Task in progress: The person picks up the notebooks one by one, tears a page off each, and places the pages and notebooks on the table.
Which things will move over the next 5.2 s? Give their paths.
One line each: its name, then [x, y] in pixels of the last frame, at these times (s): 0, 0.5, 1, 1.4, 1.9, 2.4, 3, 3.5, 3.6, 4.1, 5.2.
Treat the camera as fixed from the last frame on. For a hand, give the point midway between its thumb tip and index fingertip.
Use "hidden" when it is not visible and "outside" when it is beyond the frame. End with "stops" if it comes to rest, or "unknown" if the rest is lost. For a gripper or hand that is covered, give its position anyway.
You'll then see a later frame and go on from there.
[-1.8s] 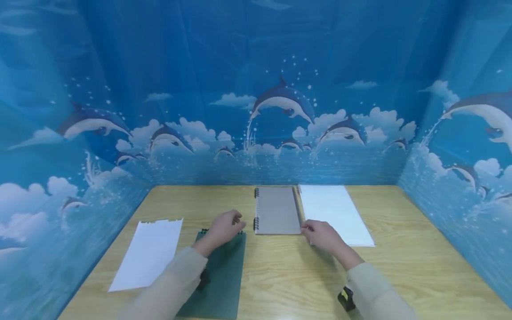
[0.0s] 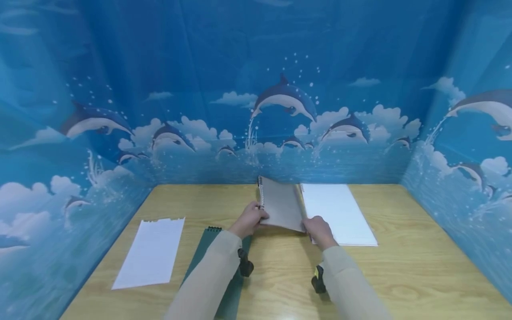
gray spiral notebook: [282, 204] [285, 210] [287, 231] [287, 264] [291, 280] [289, 283] [290, 283] [286, 281] [285, 282] [277, 282] [262, 282]
left hand: [266, 212] [267, 217] [264, 249] [262, 287] [263, 308] [259, 313] [260, 306] [264, 258] [263, 252] [249, 249] [205, 272]
right hand: [305, 229] [307, 212] [309, 222] [312, 253] [317, 273] [315, 275] [318, 271] [293, 250] [283, 252] [255, 269] [303, 250]

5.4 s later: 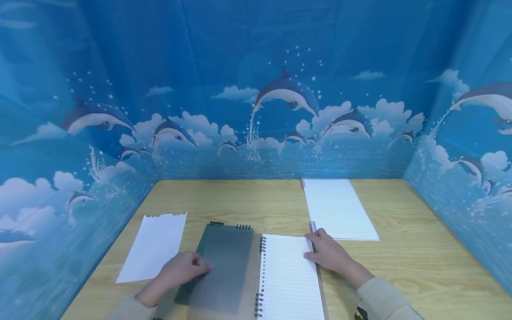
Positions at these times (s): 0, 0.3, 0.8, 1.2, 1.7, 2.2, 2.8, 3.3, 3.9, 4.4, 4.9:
left hand: [205, 271] [203, 275] [203, 275] [225, 261] [254, 258] stops
right hand: [305, 246] [304, 245] [304, 244] [304, 236] [297, 231] [297, 231] [302, 239] [308, 248] stops

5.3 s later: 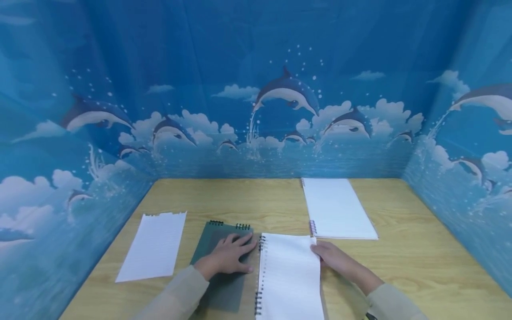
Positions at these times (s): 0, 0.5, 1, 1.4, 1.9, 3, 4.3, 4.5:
white lined notebook page: [291, 276] [290, 275] [290, 275] [293, 277] [297, 278] [301, 276] [296, 203] [290, 199]
left hand: [256, 257] [253, 260] [256, 285] stops
right hand: [309, 250] [310, 270] [313, 279] [315, 278] [317, 281] [321, 281] [317, 207] [311, 203]

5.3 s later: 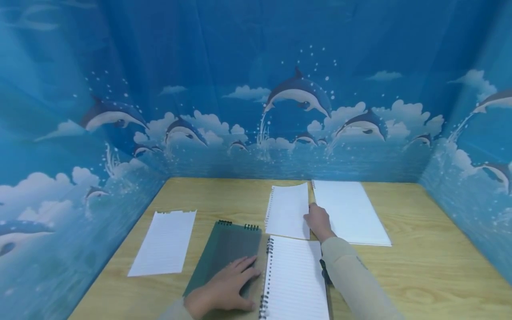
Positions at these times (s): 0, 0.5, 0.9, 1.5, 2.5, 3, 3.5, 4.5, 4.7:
gray spiral notebook: [272, 277] [272, 277] [271, 277] [271, 279] [284, 281] [294, 283] [296, 281] [294, 283] [298, 283]
left hand: [261, 290] [232, 266] [209, 266] [210, 265] [250, 239] [288, 249] [322, 272] [324, 289] [326, 276]
right hand: [308, 213] [303, 213] [305, 269] [303, 287] [302, 287] [317, 289] [321, 281] [331, 283] [346, 268]

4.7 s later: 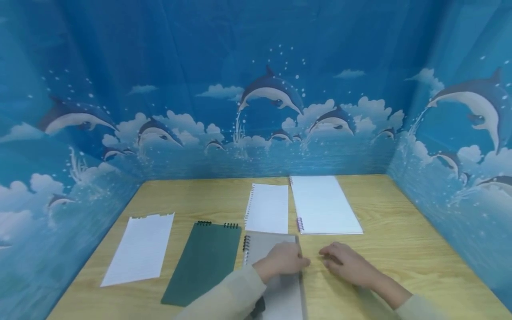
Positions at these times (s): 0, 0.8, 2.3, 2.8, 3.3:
large white spiral notebook: [323, 204] [324, 204] [328, 206] [333, 208] [340, 216]
left hand: [303, 266] [303, 224] [312, 223] [312, 221] [318, 232]
right hand: [322, 257] [365, 220] [367, 223] unknown

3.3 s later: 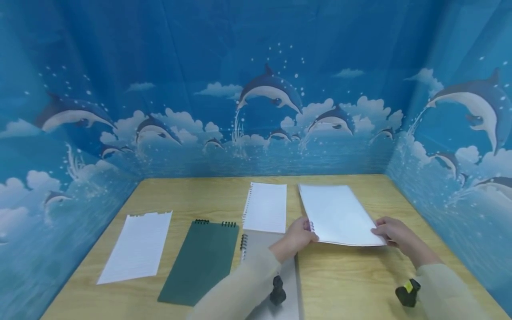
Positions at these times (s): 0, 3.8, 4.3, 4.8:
large white spiral notebook: [338, 215] [365, 274] [363, 276] [365, 271]
left hand: [315, 232] [333, 308] [335, 264] [329, 241]

